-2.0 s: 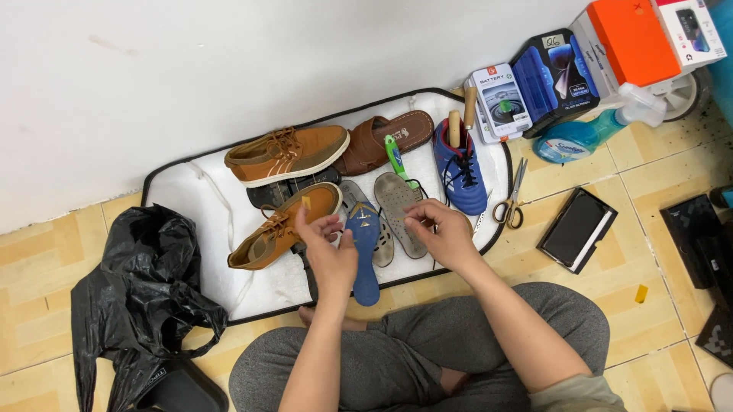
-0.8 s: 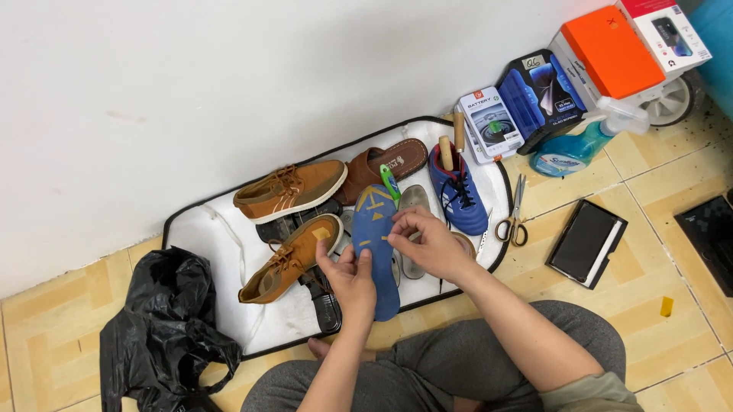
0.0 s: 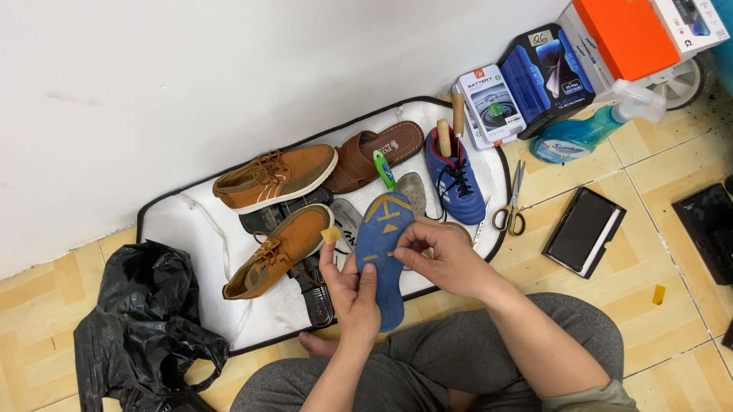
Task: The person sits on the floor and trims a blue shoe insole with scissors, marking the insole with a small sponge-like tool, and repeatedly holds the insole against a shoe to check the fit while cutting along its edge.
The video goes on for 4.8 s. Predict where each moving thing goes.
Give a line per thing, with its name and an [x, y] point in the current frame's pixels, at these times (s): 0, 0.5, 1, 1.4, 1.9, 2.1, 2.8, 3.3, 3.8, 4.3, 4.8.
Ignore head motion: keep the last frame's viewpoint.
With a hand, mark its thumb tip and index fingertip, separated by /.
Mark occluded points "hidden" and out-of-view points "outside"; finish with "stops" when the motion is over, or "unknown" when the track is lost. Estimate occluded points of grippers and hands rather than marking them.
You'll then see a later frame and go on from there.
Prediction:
small yellow-brown piece of tape: [331, 235] [331, 238] [334, 240] [333, 240] [334, 241] [334, 241] [337, 241] [338, 241] [337, 243] [332, 245] [329, 257]
left hand: [372, 268]/[332, 238] [372, 271]/[335, 243] [372, 273]/[337, 245] [372, 273]/[337, 245] [372, 274]/[336, 246] [373, 274]/[338, 245] [375, 275]/[338, 247] [375, 274]/[339, 245] [375, 276]/[338, 246] [375, 277]/[336, 249] [375, 285]/[335, 261]

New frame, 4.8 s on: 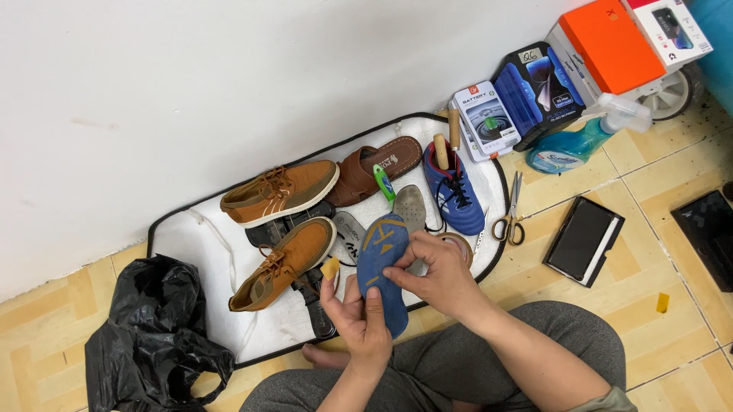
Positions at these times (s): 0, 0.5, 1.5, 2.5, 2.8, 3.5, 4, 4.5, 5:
blue shoe insole: [381, 272] [382, 275] [378, 274] [368, 268] [360, 276] stops
scissors with tan handles: [511, 214] [511, 214] [511, 214] [509, 209] [507, 214] [428, 284] [378, 294] [395, 272] [379, 290]
small yellow-brown piece of tape: [330, 268] [327, 265] [327, 244] [358, 248] [367, 249] [382, 314] [370, 289] [364, 286] [322, 279]
left hand: [374, 294]/[335, 272] [371, 291]/[332, 270] [362, 267]/[328, 249] [356, 270]/[327, 243] [366, 263]/[365, 252] [377, 322]/[377, 320] [369, 306]/[367, 275] [363, 287]/[363, 276] [316, 287]/[317, 281]
right hand: [391, 276]/[403, 276] [392, 269]/[410, 258] [381, 262]/[395, 220] [502, 223]/[526, 225] [496, 229]/[512, 233] [405, 321]/[411, 295] [378, 299]/[391, 287] [370, 292]/[387, 278] [380, 325]/[390, 292]

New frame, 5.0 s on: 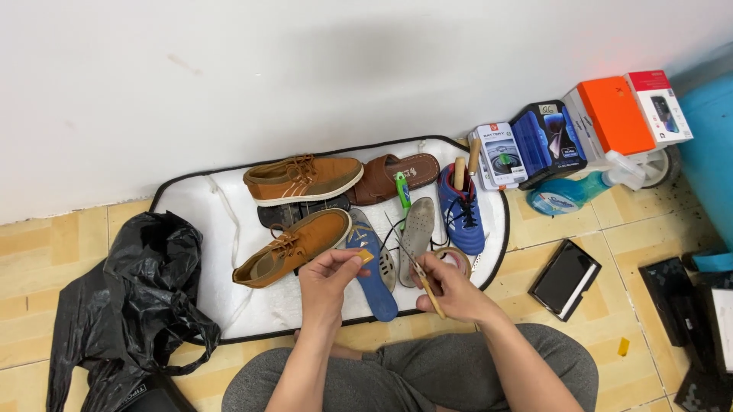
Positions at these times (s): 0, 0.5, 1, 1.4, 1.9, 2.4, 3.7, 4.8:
scissors with tan handles: [419, 272] [404, 286] [406, 286] [407, 285] [408, 285] [408, 284] [405, 270] [404, 272]
small yellow-brown piece of tape: [365, 255] [368, 255] [370, 255] [370, 254] [370, 255] [370, 255] [334, 234] hidden
left hand: [360, 261]/[360, 256] [361, 259]/[364, 257] [362, 261]/[365, 260] [364, 260]/[365, 260] [364, 259]/[365, 259] [362, 261]/[365, 260] [344, 252]/[333, 231] [361, 271]/[355, 227]
right hand: [412, 306]/[416, 281] [400, 319]/[415, 302] [402, 316]/[416, 306] [403, 313]/[417, 306] [402, 313]/[417, 306] [403, 312]/[418, 306] [410, 283]/[427, 277] [422, 281]/[430, 271]

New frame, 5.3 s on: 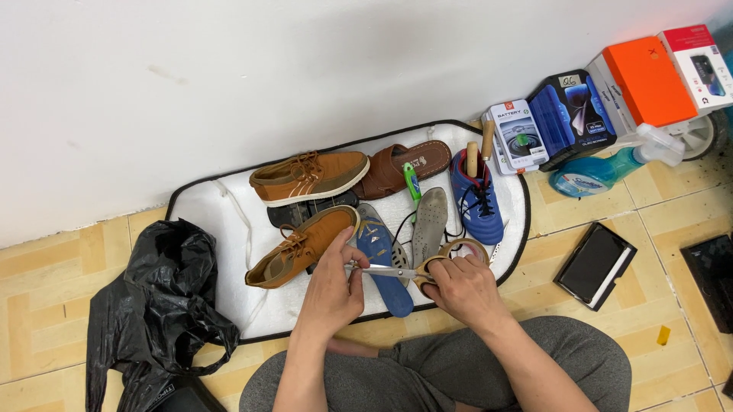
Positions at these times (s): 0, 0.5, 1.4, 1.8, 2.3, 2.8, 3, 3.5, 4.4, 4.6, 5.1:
blue shoe insole: [384, 267] [384, 267] [384, 267] [384, 267] [384, 267] [384, 267] [384, 267] [384, 267] [382, 264] [382, 264] [406, 253]
scissors with tan handles: [407, 274] [407, 273] [409, 270] [492, 208] [528, 229] [518, 232] stops
small yellow-brown piece of tape: hidden hidden hidden [321, 231] [327, 237] [329, 235] [332, 236] [334, 239] hidden hidden [348, 247]
left hand: [359, 273]/[349, 231] [355, 273]/[353, 228] [352, 265]/[336, 224] [339, 253]/[318, 228] [341, 256]/[323, 234] [339, 253]/[328, 234] [343, 253]/[333, 235] [342, 254]/[333, 236] [373, 267]/[353, 236] [373, 269]/[348, 242] [392, 262]/[342, 249]
right hand: [429, 281]/[435, 270] [428, 281]/[437, 271] [429, 279]/[440, 274] [492, 231]/[511, 231] [520, 242]/[528, 250] [460, 236]/[455, 223] [370, 265]/[368, 244] [363, 256]/[364, 244] [395, 263]/[403, 246] [394, 263]/[407, 245] [418, 254]/[443, 240]

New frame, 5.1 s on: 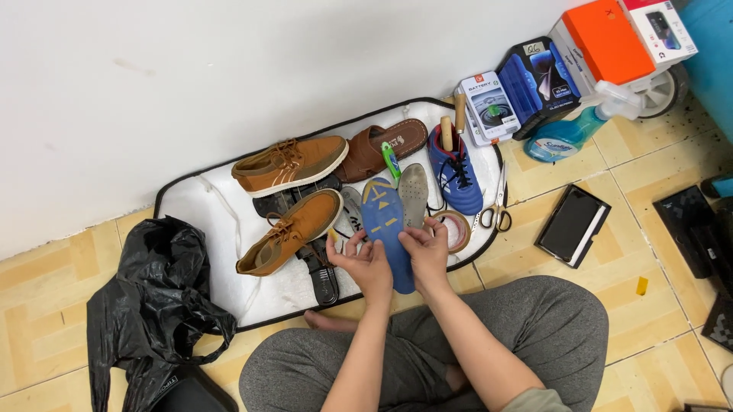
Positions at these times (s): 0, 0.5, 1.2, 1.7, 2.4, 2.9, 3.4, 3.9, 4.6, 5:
blue shoe insole: [387, 233] [380, 201] [386, 204] [387, 207] [390, 209] [389, 210] [391, 212] [390, 215] [382, 217] [382, 221]
small yellow-brown piece of tape: [332, 233] [337, 199] [345, 202] [348, 202] [351, 202] [350, 203] [351, 205] [349, 209] [338, 208] [341, 206]
left hand: [376, 244]/[326, 235] [373, 222]/[332, 203] [382, 229]/[342, 204] [384, 227]/[344, 204] [387, 229]/[347, 204] [387, 229]/[347, 205] [387, 231]/[349, 208] [384, 234]/[348, 212] [375, 233]/[336, 211] [371, 230]/[338, 209]
right hand: [401, 234]/[425, 219] [406, 217]/[403, 217] [398, 223]/[393, 229] [399, 221]/[393, 230] [400, 223]/[396, 231] [399, 222]/[395, 231] [397, 222]/[396, 233] [394, 224]/[398, 238] [391, 224]/[412, 240] [399, 240]/[405, 207]

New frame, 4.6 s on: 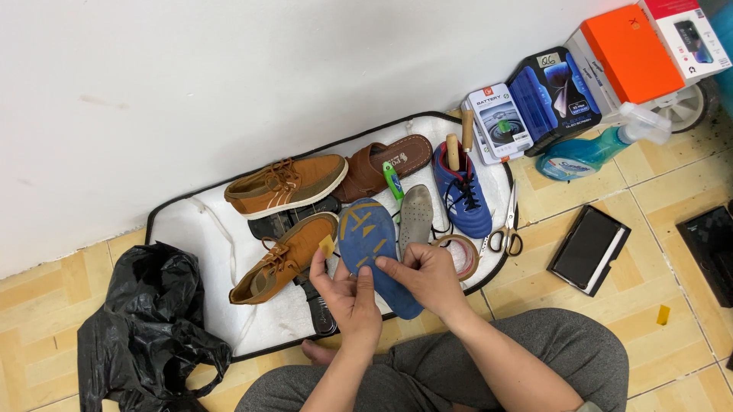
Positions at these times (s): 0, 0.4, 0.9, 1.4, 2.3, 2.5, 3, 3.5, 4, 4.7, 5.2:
blue shoe insole: [374, 255] [376, 255] [383, 265] [376, 274] stops
small yellow-brown piece of tape: [326, 246] [331, 239] [342, 232] [337, 241] [333, 235] [348, 232] [380, 268] [386, 271] [393, 275] [391, 268] [392, 269]
left hand: [367, 273]/[324, 249] [363, 265]/[328, 242] [364, 264]/[336, 233] [360, 275]/[332, 241] [360, 266]/[330, 236] [356, 266]/[345, 228] [367, 291]/[384, 262] [374, 298]/[389, 268] [390, 279]/[388, 280] [391, 276]/[390, 267] [388, 274]/[389, 272]
right hand: [384, 263]/[408, 281] [394, 278]/[401, 238] [380, 272]/[376, 260] [373, 300]/[375, 283] [386, 273]/[384, 262] [383, 274]/[384, 266] [388, 273]/[382, 254] [393, 273]/[395, 274] [401, 274]/[402, 277] [401, 270]/[401, 274] [414, 252]/[407, 250]

